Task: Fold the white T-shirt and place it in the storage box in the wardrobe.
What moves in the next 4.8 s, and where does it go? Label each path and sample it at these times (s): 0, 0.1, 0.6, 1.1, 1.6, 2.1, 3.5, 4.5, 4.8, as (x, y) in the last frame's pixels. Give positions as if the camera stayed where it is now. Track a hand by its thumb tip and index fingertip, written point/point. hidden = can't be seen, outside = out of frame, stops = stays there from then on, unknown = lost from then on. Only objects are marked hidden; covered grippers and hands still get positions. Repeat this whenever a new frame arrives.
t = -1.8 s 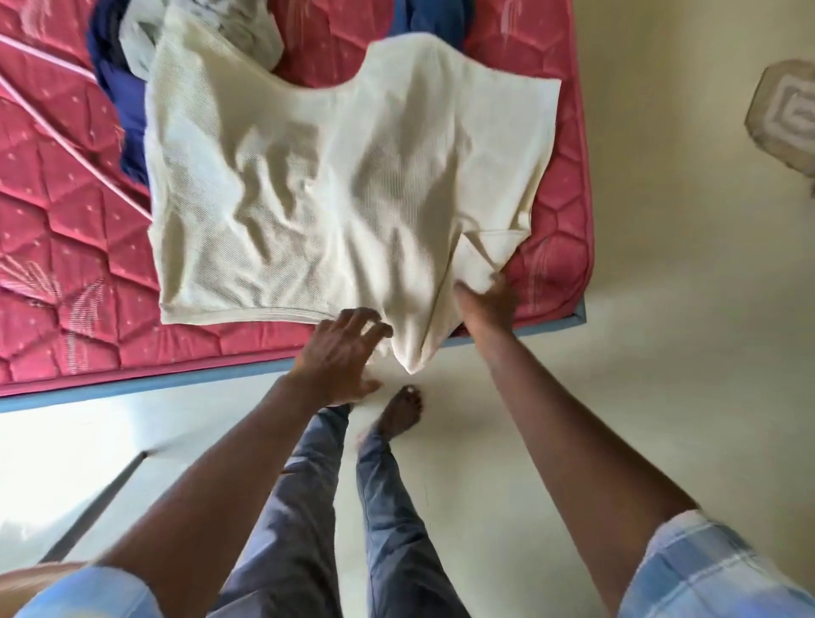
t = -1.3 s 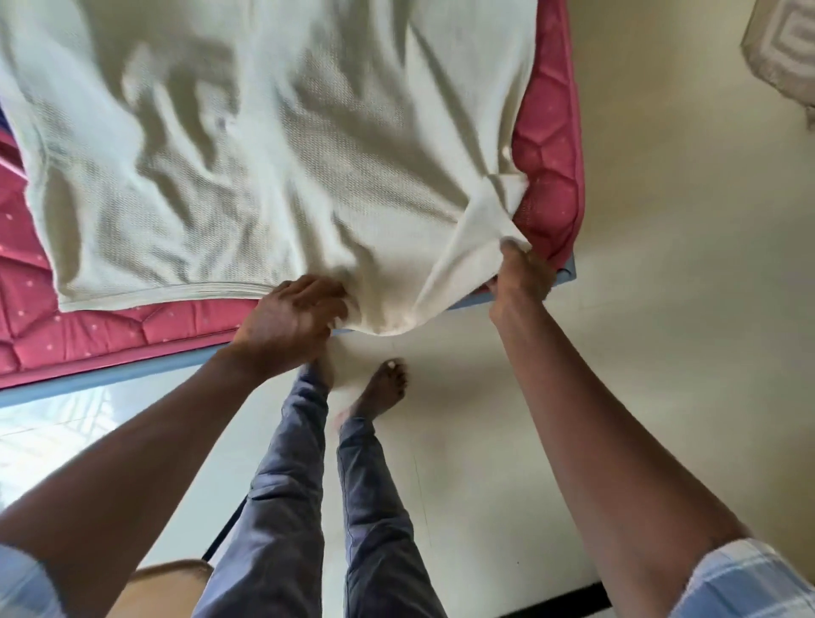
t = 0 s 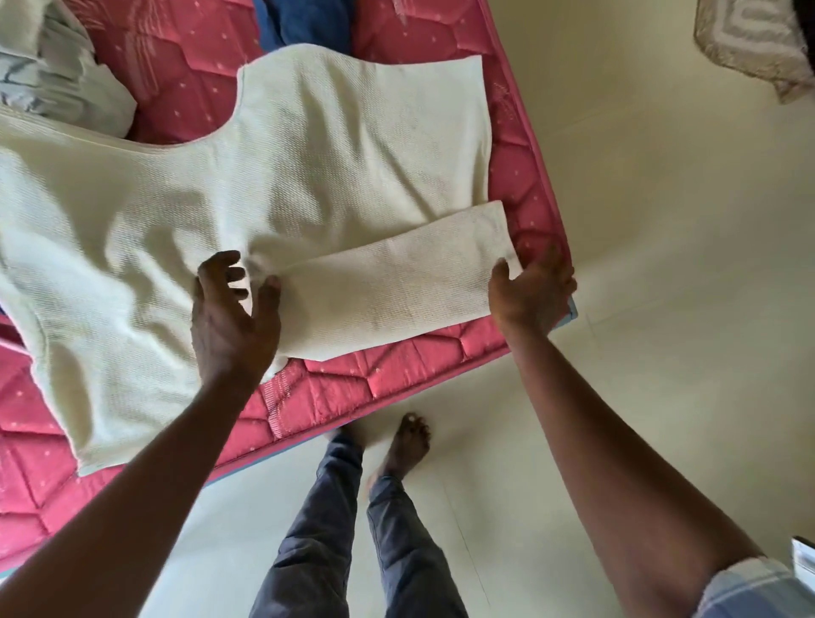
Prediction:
cream-white sleeveless T-shirt: (261, 223) (261, 222) (274, 223) (293, 217) (306, 209) (302, 215) (295, 260) (272, 262) (257, 290)
left hand: (273, 281)/(240, 258) (292, 325)/(254, 269) (246, 371)/(254, 298) (420, 249)/(418, 231) (399, 192)/(392, 164) (287, 109)/(267, 76) (306, 322)/(307, 309) (188, 245)/(154, 207) (25, 77)/outside
right hand: (501, 264)/(547, 247) (498, 274)/(529, 270) (536, 274)/(553, 263) (486, 181)/(500, 200) (536, 143)/(546, 122) (455, 46)/(454, 64) (530, 206)/(528, 213) (332, 245)/(334, 210) (243, 238)/(237, 202)

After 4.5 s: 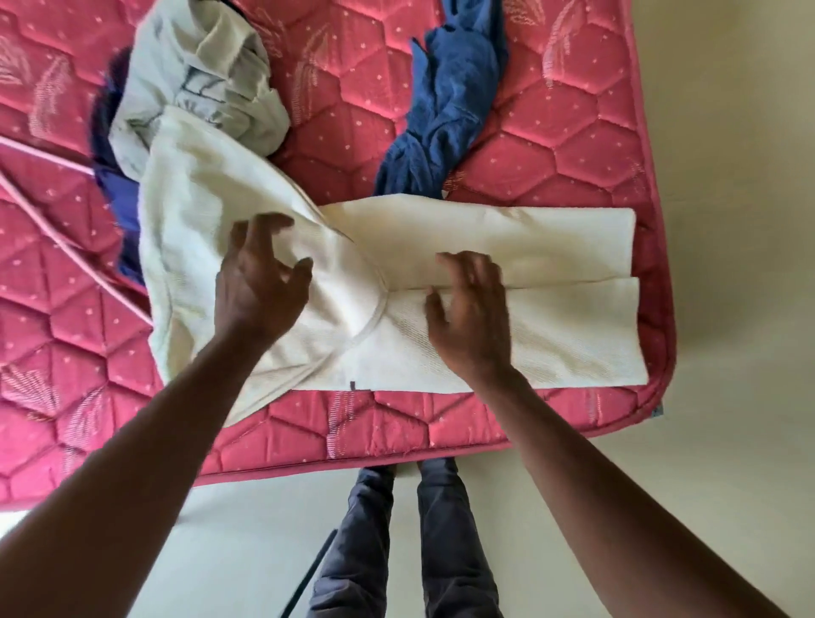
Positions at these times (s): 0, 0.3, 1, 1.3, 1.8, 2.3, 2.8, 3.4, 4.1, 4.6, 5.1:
cream-white sleeveless T-shirt: (376, 296) (351, 315) (325, 306) (321, 304) (320, 308) (329, 301) (338, 306) (331, 309) (343, 305) (372, 293) (384, 302)
left hand: (306, 263)/(288, 223) (222, 99)/(163, 138) (120, 256)/(165, 238) (148, 186)/(155, 211) (150, 218)/(113, 194) (189, 434)/(212, 411) (209, 439)/(198, 379) (133, 350)/(148, 365) (303, 338)/(271, 298) (465, 338)/(448, 286) (469, 340)/(453, 289)
right hand: (434, 291)/(443, 257) (350, 262)/(354, 228) (350, 264)/(345, 233) (349, 277)/(345, 257) (343, 280)/(348, 245) (365, 343)/(355, 304) (391, 312)/(382, 299) (389, 303)/(378, 292) (417, 311)/(452, 263) (564, 292)/(656, 270) (560, 288)/(571, 237)

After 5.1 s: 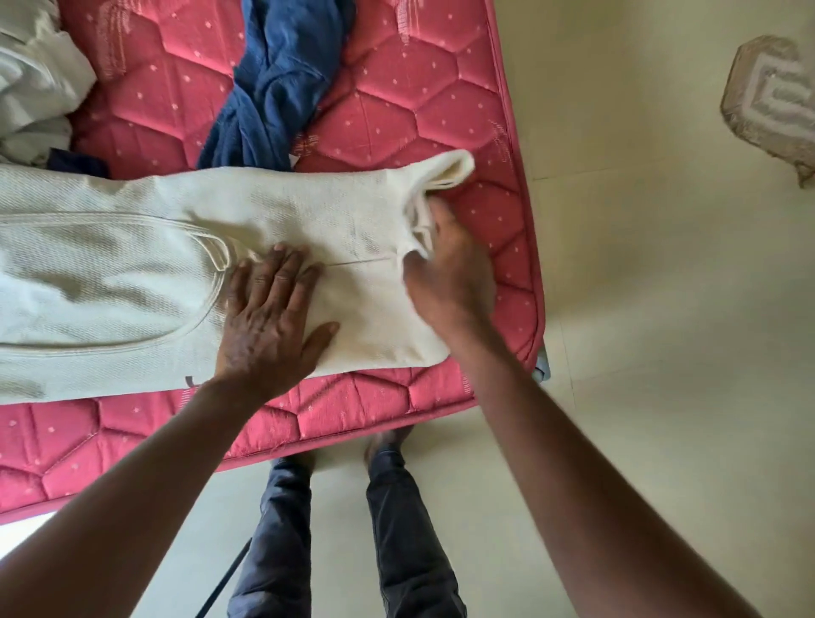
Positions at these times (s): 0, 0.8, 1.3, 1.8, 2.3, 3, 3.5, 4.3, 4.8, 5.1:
cream-white sleeveless T-shirt: (204, 280) (156, 278) (149, 283) (26, 269) (62, 253) outside outside outside (3, 397) outside
left hand: (331, 318)/(310, 264) (319, 271)/(294, 273) (309, 295)/(281, 265) (174, 230)/(207, 254) (153, 271)/(141, 250) outside outside outside outside outside
right hand: (411, 254)/(417, 198) (384, 267)/(401, 256) (369, 277)/(378, 272) (149, 300)/(138, 233) (219, 288)/(259, 264) (79, 292)/(93, 265) (22, 314)/(30, 284) outside (65, 363)/(140, 331) outside

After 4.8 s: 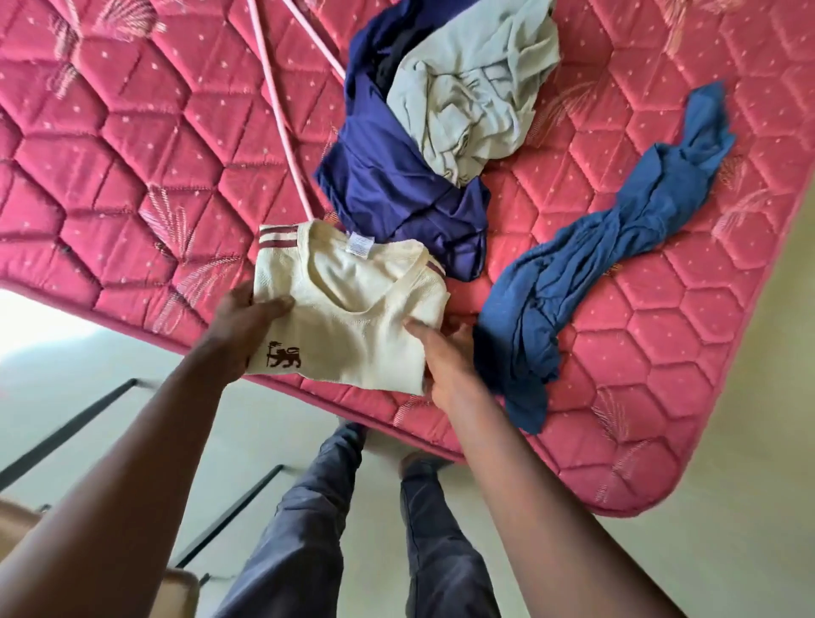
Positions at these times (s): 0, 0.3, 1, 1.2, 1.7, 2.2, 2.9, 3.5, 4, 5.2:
cream-white sleeveless T-shirt: (348, 316) (327, 313) hidden hidden hidden hidden hidden hidden hidden hidden
left hand: (290, 305)/(289, 298) (227, 330)/(235, 314) unknown
right hand: (399, 320)/(432, 318) (413, 323)/(409, 289) unknown

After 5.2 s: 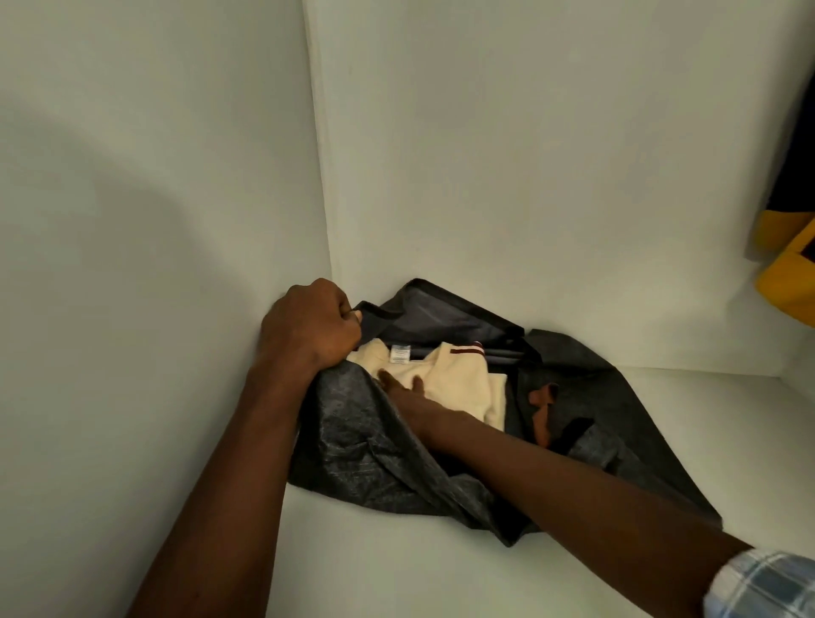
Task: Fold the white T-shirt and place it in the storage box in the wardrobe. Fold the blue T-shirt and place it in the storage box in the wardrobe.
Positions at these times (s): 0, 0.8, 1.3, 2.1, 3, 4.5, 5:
cream-white sleeveless T-shirt: (446, 382) (443, 392) (487, 455) hidden hidden hidden hidden
dark grey fabric storage box: (471, 440) (470, 443) (476, 494) hidden hidden hidden hidden
left hand: (355, 312)/(348, 328) (345, 312)/(339, 316) (560, 359)/(517, 292) unknown
right hand: (368, 427)/(358, 382) (491, 381)/(503, 358) (552, 408)/(561, 353) unknown

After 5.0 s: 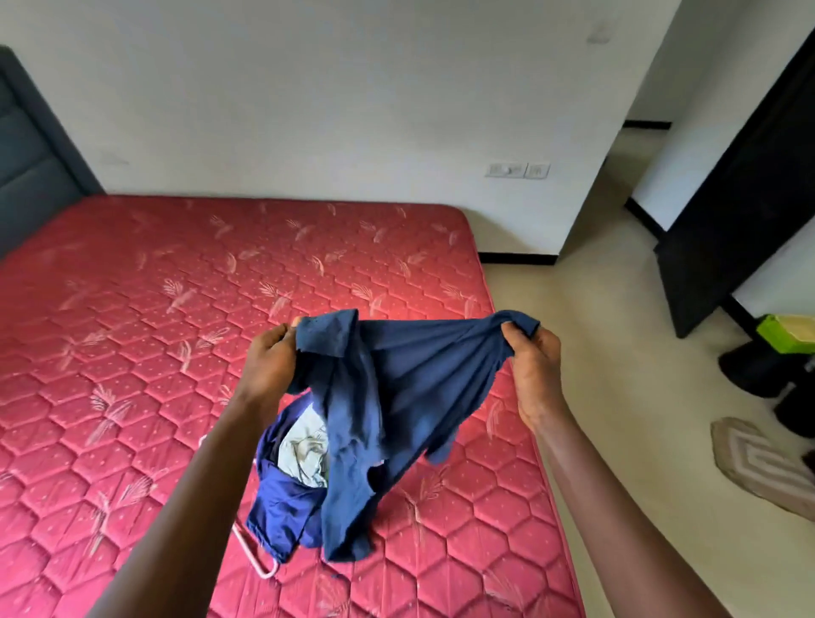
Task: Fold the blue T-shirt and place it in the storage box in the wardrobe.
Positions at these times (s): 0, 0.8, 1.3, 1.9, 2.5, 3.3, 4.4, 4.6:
blue T-shirt: (388, 395) (417, 406) (368, 441) (407, 462) (432, 488) (381, 473) (393, 423) (392, 427)
left hand: (300, 330)/(307, 347) (259, 401)/(268, 387) (364, 374)/(355, 363) (377, 348)/(373, 370) (401, 520)/(388, 536) (299, 506)/(291, 496) (251, 386)/(242, 383) (252, 381)/(254, 365)
right hand: (503, 325)/(494, 322) (552, 284)/(546, 281) (399, 424)/(397, 402) (411, 398)/(396, 379) (486, 396)/(486, 409) (420, 393)/(415, 397) (558, 390)/(550, 374) (591, 399)/(583, 396)

